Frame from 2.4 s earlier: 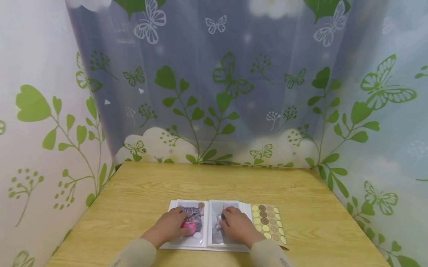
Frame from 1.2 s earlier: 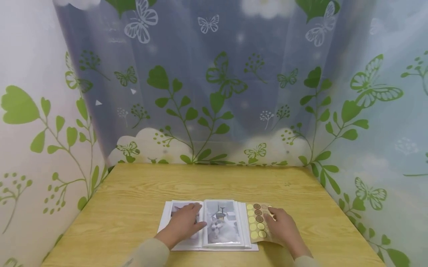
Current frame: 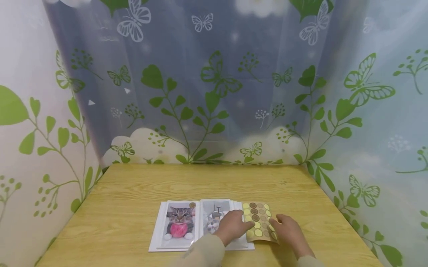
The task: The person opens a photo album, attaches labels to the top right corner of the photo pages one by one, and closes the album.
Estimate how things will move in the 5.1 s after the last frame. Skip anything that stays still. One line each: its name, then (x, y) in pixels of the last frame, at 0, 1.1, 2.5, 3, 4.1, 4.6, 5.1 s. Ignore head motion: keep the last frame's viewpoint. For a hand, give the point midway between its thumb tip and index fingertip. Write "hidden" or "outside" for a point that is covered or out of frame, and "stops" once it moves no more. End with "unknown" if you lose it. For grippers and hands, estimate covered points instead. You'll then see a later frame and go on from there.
sheet of round gold stickers: (259, 222) (258, 219) (252, 206) (250, 208) (246, 210) (245, 212) (246, 214)
round gold sticker: (255, 218) (256, 215) (252, 203) (252, 205) (250, 206) hidden hidden
left hand: (247, 217) (251, 222) (243, 197) (246, 203) (245, 205) stops
right hand: (271, 213) (266, 220) (262, 203) (260, 202) (249, 204) (246, 206) (247, 207)

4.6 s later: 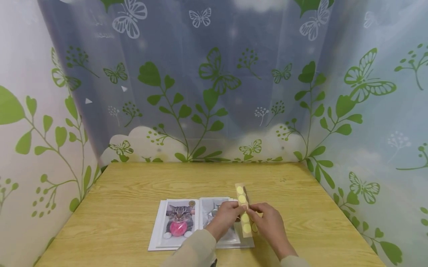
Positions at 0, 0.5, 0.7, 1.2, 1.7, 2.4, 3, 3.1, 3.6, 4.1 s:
sheet of round gold stickers: (245, 210) (246, 212) (246, 212) (245, 213) (246, 214) (247, 217) (246, 212) (247, 213) (251, 212) (254, 212)
round gold sticker: hidden hidden hidden hidden hidden (249, 210) (252, 208) (253, 208) (258, 207) (262, 208)
right hand: (246, 204) (247, 206) (248, 206) (246, 207) (247, 206) (247, 208) (251, 205) (251, 205) (256, 204) (261, 204)

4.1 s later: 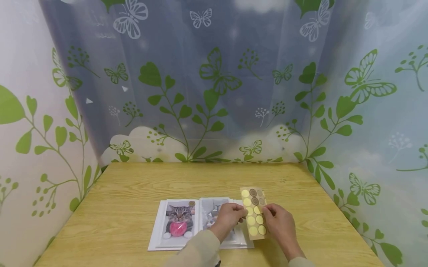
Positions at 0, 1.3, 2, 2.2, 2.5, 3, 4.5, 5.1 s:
sheet of round gold stickers: (254, 212) (257, 224) (252, 224) stops
round gold sticker: (261, 208) (262, 209) (253, 210) (252, 210) (248, 206) (241, 203) (230, 197) (228, 197)
left hand: (246, 208) (247, 212) (226, 210) (220, 213) (218, 220) (220, 225) stops
right hand: (261, 205) (263, 205) (255, 206) (253, 205) (248, 203) (241, 199) (230, 193) (228, 194)

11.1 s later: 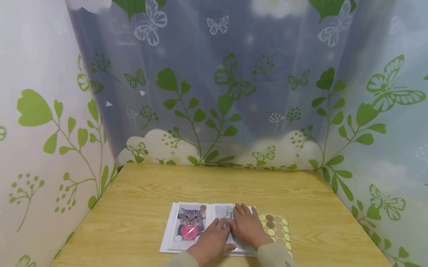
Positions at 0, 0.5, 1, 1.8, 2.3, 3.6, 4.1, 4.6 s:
right hand: (230, 209) (234, 211) (233, 209) (234, 210) (242, 212) (246, 220) (244, 221) (243, 221)

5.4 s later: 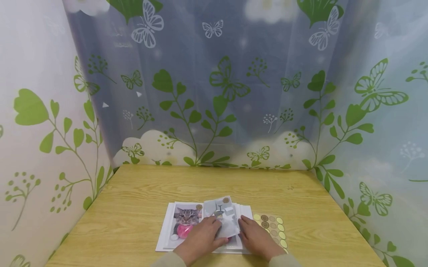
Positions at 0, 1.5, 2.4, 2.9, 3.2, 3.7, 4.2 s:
photo album page: (221, 219) (205, 211) (195, 217) (191, 218) (188, 220) (187, 222) (186, 224)
left hand: (224, 229) (209, 214) (193, 217) (182, 222) (177, 225) (171, 232) (169, 232)

